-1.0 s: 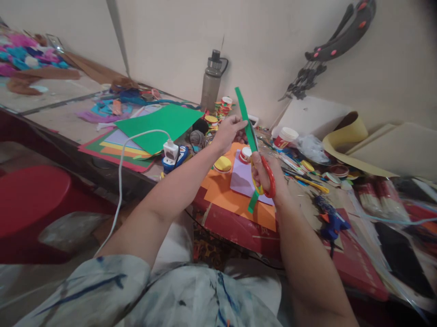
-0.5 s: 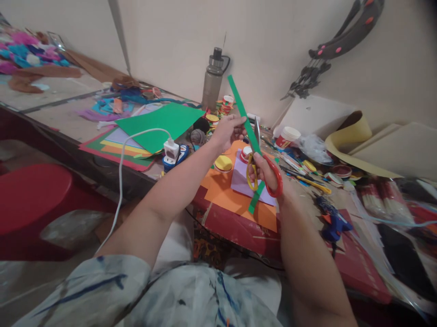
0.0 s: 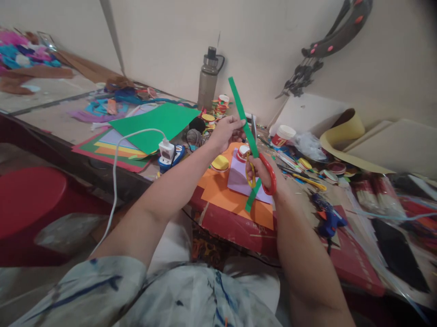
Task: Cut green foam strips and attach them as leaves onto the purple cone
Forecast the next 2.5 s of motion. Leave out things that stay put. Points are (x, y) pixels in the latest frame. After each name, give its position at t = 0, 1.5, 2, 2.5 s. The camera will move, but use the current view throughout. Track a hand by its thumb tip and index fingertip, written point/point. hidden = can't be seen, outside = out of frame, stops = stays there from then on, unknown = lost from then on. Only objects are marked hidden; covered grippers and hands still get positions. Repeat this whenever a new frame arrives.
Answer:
green foam strip: (244, 120) (252, 127) (251, 129) (248, 126)
left hand: (250, 119)/(240, 124) (260, 127)/(246, 132) (256, 118)/(244, 128) (252, 119)/(242, 125)

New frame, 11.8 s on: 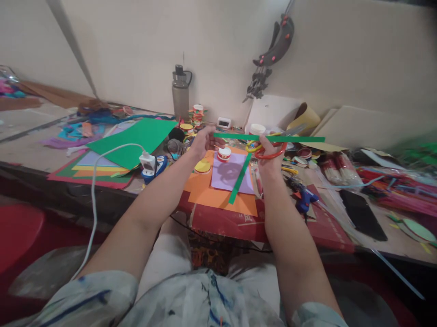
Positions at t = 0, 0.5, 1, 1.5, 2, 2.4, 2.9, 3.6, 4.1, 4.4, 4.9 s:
red and yellow handled scissors: (268, 149) (257, 141) (269, 143) (256, 148) (247, 154) (259, 138) (262, 136) (266, 132) (245, 154) (253, 142) (239, 144)
green foam strip: (269, 138) (246, 145) (215, 143) (213, 154) (211, 162) stops
green foam strip: (241, 176) (241, 176) (241, 176) (241, 176) (241, 176) (247, 169) (237, 165) (221, 137) (207, 128) (209, 134) (209, 130)
left hand: (218, 124)/(217, 134) (236, 154)/(232, 158) (220, 139)/(218, 142) (218, 149)/(212, 151) (227, 148)/(224, 151) (237, 145)/(235, 158) (241, 144)/(239, 157) (223, 128)/(222, 130) (215, 123)/(213, 123) (216, 126)/(214, 126) (220, 128)/(215, 127)
right hand: (261, 135)/(272, 136) (237, 144)/(245, 143) (252, 142)/(262, 140) (253, 154)/(253, 150) (250, 161)/(250, 154) (247, 145)/(257, 136) unknown

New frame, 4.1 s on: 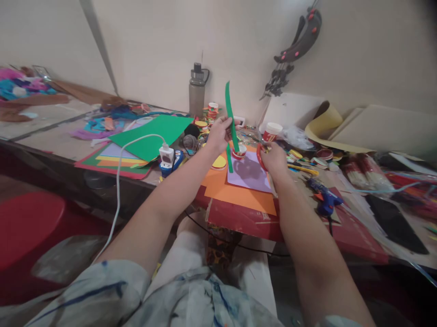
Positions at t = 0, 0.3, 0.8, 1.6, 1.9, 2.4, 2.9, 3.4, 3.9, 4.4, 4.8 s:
red and yellow handled scissors: (261, 151) (272, 138) (257, 139) (253, 147) (251, 150) stops
green foam strip: (231, 117) (231, 125) (233, 119) (237, 121) (226, 117) (221, 116) (220, 117) (219, 117) (219, 116) (219, 116) (222, 118)
right hand: (259, 148)/(262, 145) (258, 139)/(266, 137) (242, 144)/(251, 138) unknown

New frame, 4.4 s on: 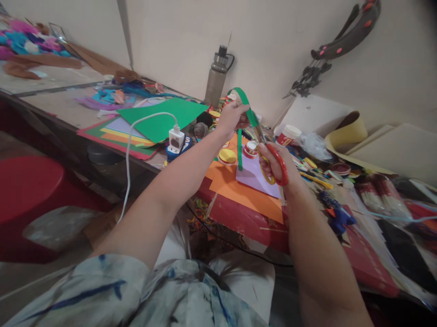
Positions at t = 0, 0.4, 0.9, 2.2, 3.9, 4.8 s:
green foam strip: (245, 101) (250, 104) (250, 104) (254, 106) (258, 111) (258, 112)
left hand: (249, 106)/(245, 109) (255, 110)/(248, 115) (256, 110)/(248, 115) (258, 113)/(251, 117) (263, 116)/(254, 120) (265, 114)/(257, 121)

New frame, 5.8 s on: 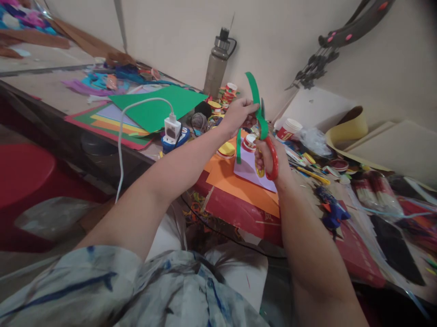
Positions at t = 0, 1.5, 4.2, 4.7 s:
green foam strip: (257, 104) (252, 107) (259, 116) (253, 113)
left hand: (263, 103)/(254, 108) (252, 99)/(249, 104) (262, 105)/(254, 112) (252, 98)/(247, 103)

